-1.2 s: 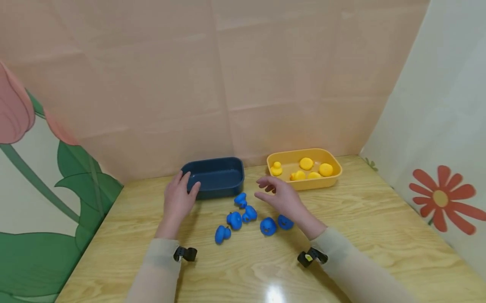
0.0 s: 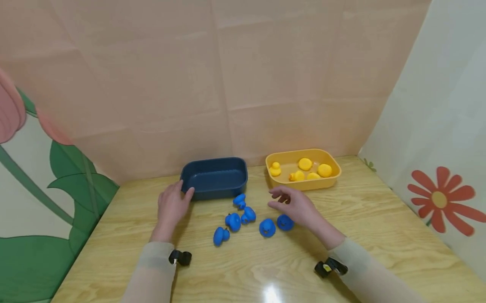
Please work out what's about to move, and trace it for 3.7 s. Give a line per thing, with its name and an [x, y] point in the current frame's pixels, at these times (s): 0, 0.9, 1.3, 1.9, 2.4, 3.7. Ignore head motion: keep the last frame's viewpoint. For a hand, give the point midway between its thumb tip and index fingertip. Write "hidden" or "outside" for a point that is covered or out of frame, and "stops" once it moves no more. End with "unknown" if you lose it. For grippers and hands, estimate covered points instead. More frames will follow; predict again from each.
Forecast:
dark blue plastic tray: [215, 178] [231, 176] [234, 175] [234, 175] hidden [233, 176]
blue rubber duck: [285, 222] [285, 222] [285, 222] [284, 222] [284, 221] [263, 173]
left hand: [196, 184] [213, 184] [217, 184] [217, 185] unknown
right hand: [278, 198] [292, 210] [294, 216] [293, 220] [293, 220] [271, 173]

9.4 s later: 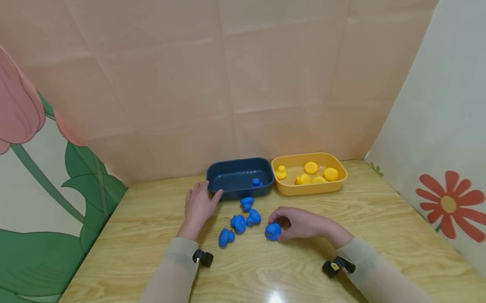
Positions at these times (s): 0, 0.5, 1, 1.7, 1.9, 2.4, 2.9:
blue rubber duck: [273, 231] [273, 225] [272, 202] [268, 174] [267, 172] [263, 171] [262, 170]
right hand: [283, 232] [283, 224] [281, 202] [278, 175] [277, 174] [273, 171] [272, 171]

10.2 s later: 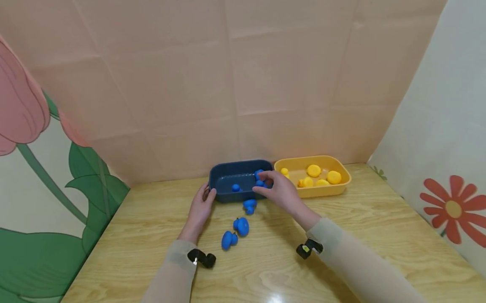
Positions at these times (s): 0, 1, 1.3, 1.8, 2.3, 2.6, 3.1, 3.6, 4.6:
blue rubber duck: [250, 206] [250, 206] [250, 206] [254, 208] [256, 211] [257, 209] [255, 190] [253, 177] [248, 188]
right hand: [264, 183] [260, 205] [259, 206] [260, 209] [260, 211] [261, 210] [260, 191] [257, 178] [261, 172]

